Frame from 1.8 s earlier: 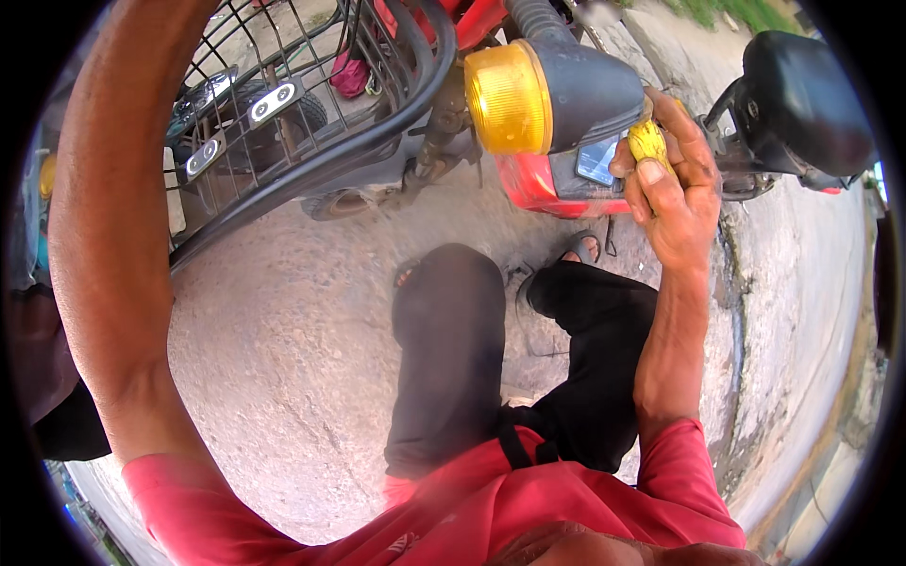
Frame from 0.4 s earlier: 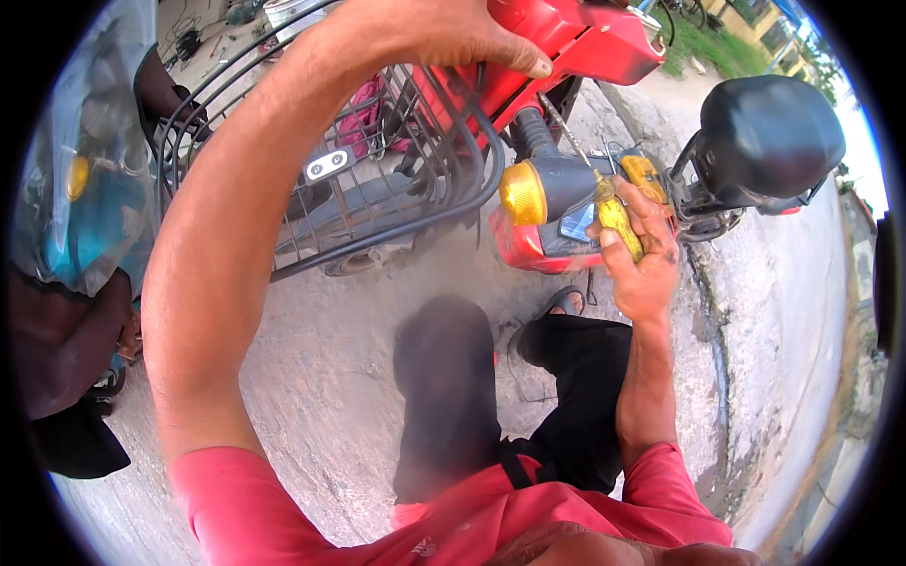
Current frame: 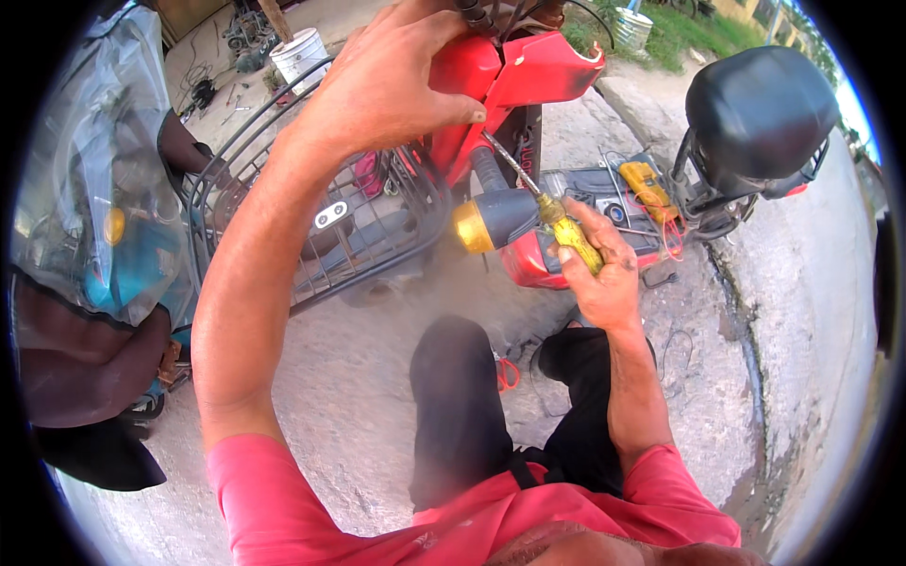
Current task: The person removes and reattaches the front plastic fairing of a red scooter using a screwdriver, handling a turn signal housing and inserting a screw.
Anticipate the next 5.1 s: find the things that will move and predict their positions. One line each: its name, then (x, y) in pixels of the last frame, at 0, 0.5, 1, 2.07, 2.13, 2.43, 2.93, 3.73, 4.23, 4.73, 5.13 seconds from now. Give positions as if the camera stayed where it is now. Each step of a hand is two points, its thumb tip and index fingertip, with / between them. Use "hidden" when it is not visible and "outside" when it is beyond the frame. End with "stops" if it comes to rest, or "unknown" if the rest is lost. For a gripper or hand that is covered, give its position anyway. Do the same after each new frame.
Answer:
yellow-handled screwdriver: (549, 209) (542, 208) (552, 204) (513, 209) (519, 211) (542, 223) (585, 165) (572, 68) (577, 60) (569, 49) (568, 48)
red plastic scooter fairing: (510, 78) (503, 78) (510, 80) (479, 74) (487, 76) (483, 72) (482, 76) (476, 73) (488, 71) (481, 70) (479, 69)
left hand: (477, 101)/(465, 13) (465, 106)/(468, 16) (480, 98)/outside (464, 120)/(405, 15) (470, 118)/(400, 26) (471, 112)/(394, 29) (480, 112)/(409, 29) (464, 126)/(386, 39) (446, 126)/(389, 43) (438, 128)/(361, 49) (433, 136)/(358, 57)
right hand: (561, 252)/(563, 206) (558, 246)/(558, 202) (562, 245)/(563, 199) (532, 252)/(533, 203) (533, 254)/(534, 204) (555, 261)/(554, 218) (565, 173)/(554, 165) (554, 58)/(533, 51) (554, 53)/(538, 46) (554, 56)/(528, 37) (552, 55)/(531, 35)

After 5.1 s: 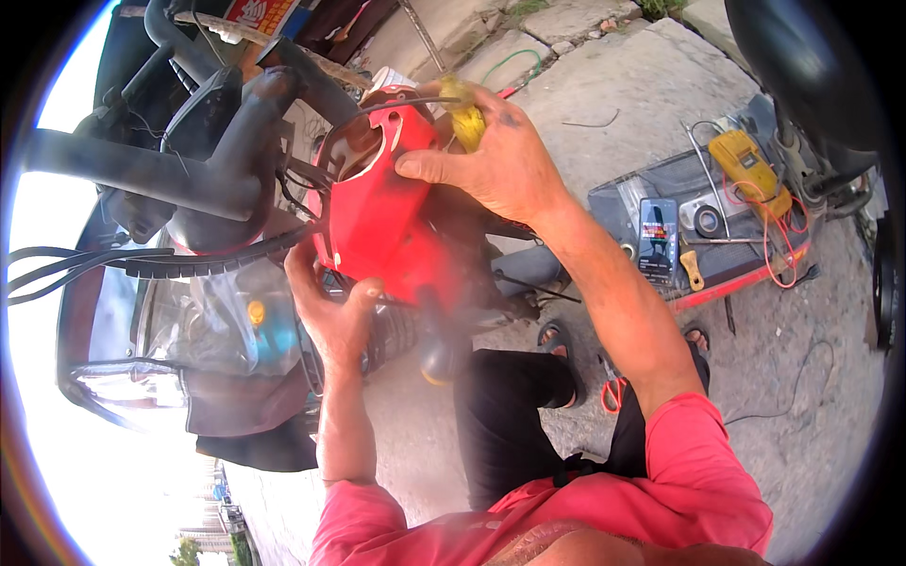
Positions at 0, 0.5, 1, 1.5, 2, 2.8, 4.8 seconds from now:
yellow-handled screwdriver: (457, 102) (450, 108) (450, 109) (450, 114) (452, 123) stops
red plastic scooter fairing: (379, 201) (378, 206) (381, 213) (384, 214) (381, 211) (382, 212) (399, 200)
left hand: (376, 276)/(306, 230) (378, 276)/(305, 232) (387, 286)/(304, 230) (389, 285)/(307, 231) (380, 278)/(307, 225) (397, 280)/(310, 218) (396, 184)/(363, 160)
right hand: (401, 167)/(422, 107) (414, 175)/(424, 99) (402, 179)/(405, 112) (412, 195)/(393, 108) (415, 204)/(396, 107) (421, 207)/(403, 85) (421, 194)/(407, 90)

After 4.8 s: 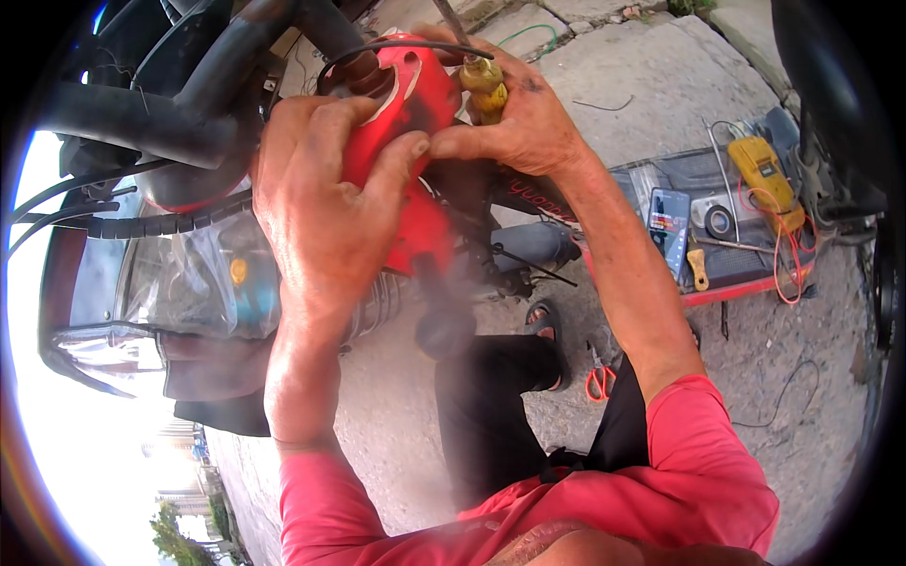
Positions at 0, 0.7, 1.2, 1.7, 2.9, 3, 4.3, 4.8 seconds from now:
yellow-handled screwdriver: (480, 75) (476, 74) (469, 73) (454, 65) (481, 55) (485, 59) (504, 83) (501, 87)
red plastic scooter fairing: (402, 156) (400, 147) (393, 145) (392, 146) (394, 138) (397, 140) (377, 159) (404, 149)
left hand: (400, 137)/(365, 106) (394, 150)/(365, 120) (388, 150)/(354, 122) (371, 154)/(336, 128) (413, 165)/(382, 52) (411, 164)/(380, 51) (400, 183)/(339, 99) (409, 149)/(375, 42)
right hand: (428, 151)/(423, 38) (422, 146)/(423, 69) (426, 146)/(417, 61) (419, 141)/(404, 72) (420, 126)/(418, 65) (432, 125)/(411, 61) (429, 109)/(417, 51) (433, 116)/(411, 54)

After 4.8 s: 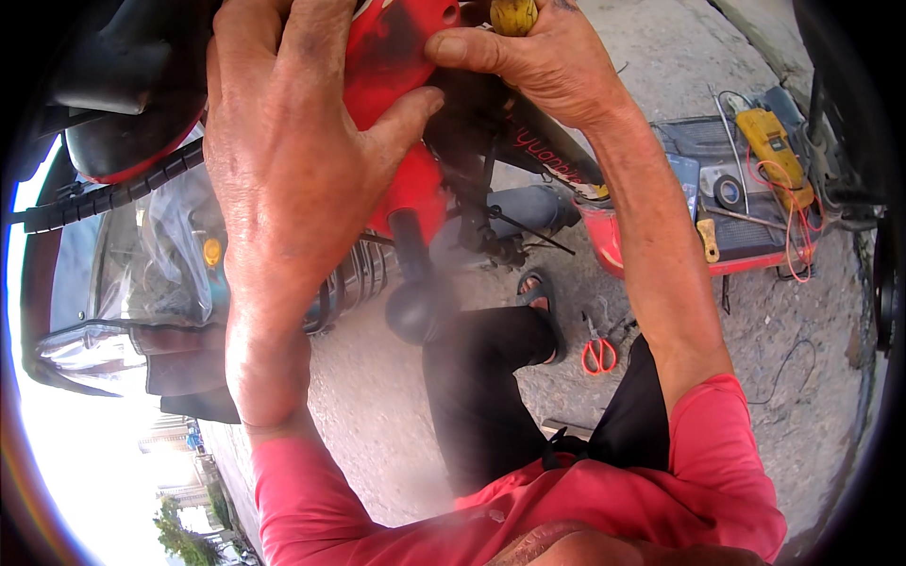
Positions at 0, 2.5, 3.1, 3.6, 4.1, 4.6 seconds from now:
yellow-handled screwdriver: (512, 14) outside outside outside outside outside
red plastic scooter fairing: (389, 82) (342, 104) (345, 105) (349, 105) (353, 94) (332, 113)
black smartphone: (684, 185) (684, 185) (684, 185) (686, 193) (687, 181) (671, 167)
left hand: (395, 83)/outside (601, 322)/(599, 282) (679, 250)/(670, 181) (676, 238)/(645, 166) (672, 220)/(637, 159) (642, 169)/(619, 142)
right hand: (428, 41)/outside (377, 80)/(393, 24) (366, 85)/(370, 16) (369, 81)/(370, 15) (377, 73)/(375, 2) (347, 87)/(349, 19)

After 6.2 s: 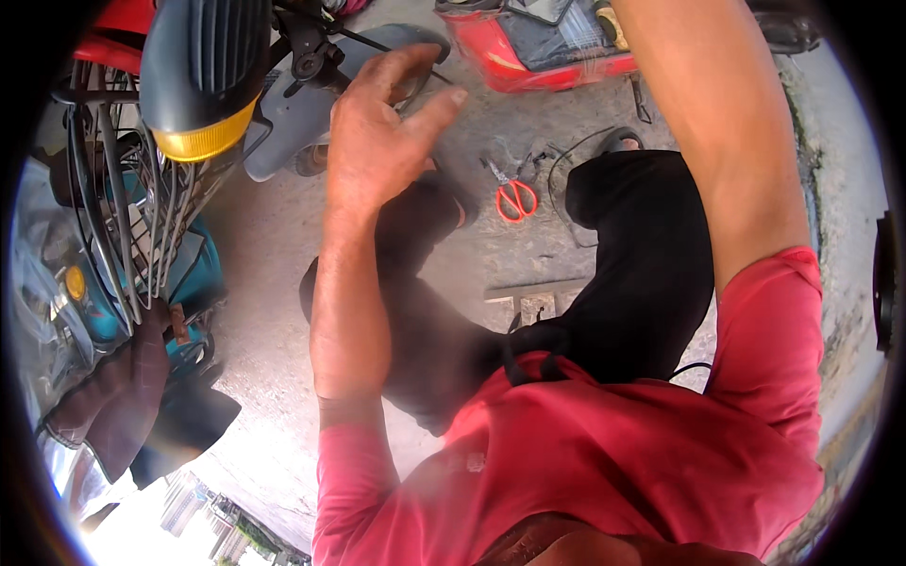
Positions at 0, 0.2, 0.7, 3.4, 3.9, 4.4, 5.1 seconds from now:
left hand: (456, 96)/(432, 52) (447, 78)/(424, 37) outside (476, 122)/(474, 123) (469, 128)/(468, 127) (485, 159)/(484, 155) unknown

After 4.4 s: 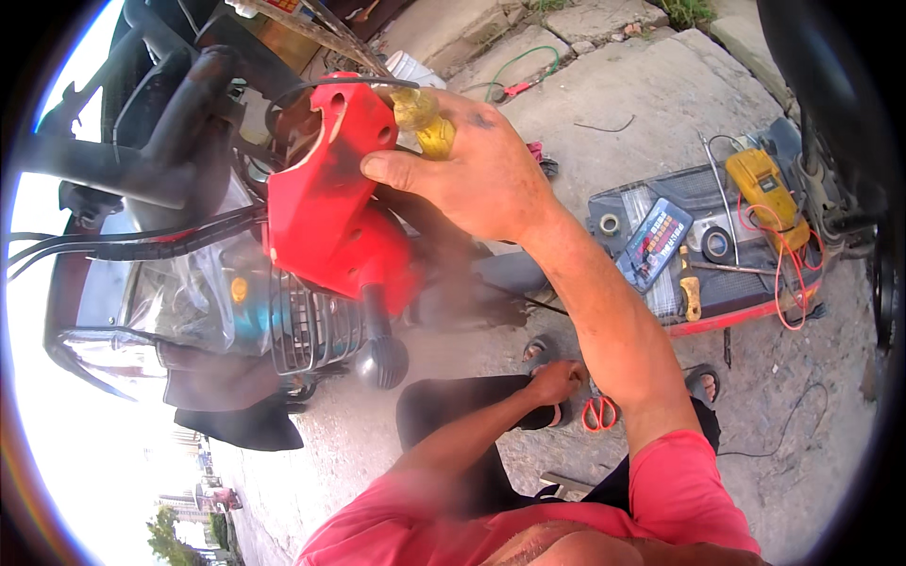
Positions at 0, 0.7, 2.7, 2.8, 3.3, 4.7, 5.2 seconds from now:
yellow-handled screwdriver: (415, 109) (424, 103) (419, 101) (422, 101) (366, 482) (256, 303) (267, 266)
red plastic scooter fairing: (333, 198) (343, 167) (342, 220) (344, 224) (340, 200) stops
left hand: (579, 378)/(581, 374) (351, 243)/(333, 216) (376, 18)/(373, 31) (386, 13)/(390, 32) (205, 507)/(254, 476) (240, 400)/(218, 361) (253, 361)/(225, 325)
right hand: (369, 173)/(371, 129) (380, 163)/(382, 121) (376, 165)/(385, 121) (374, 162)/(385, 120) (383, 169)/(389, 100) (384, 171)/(390, 103) (384, 166)/(396, 106)

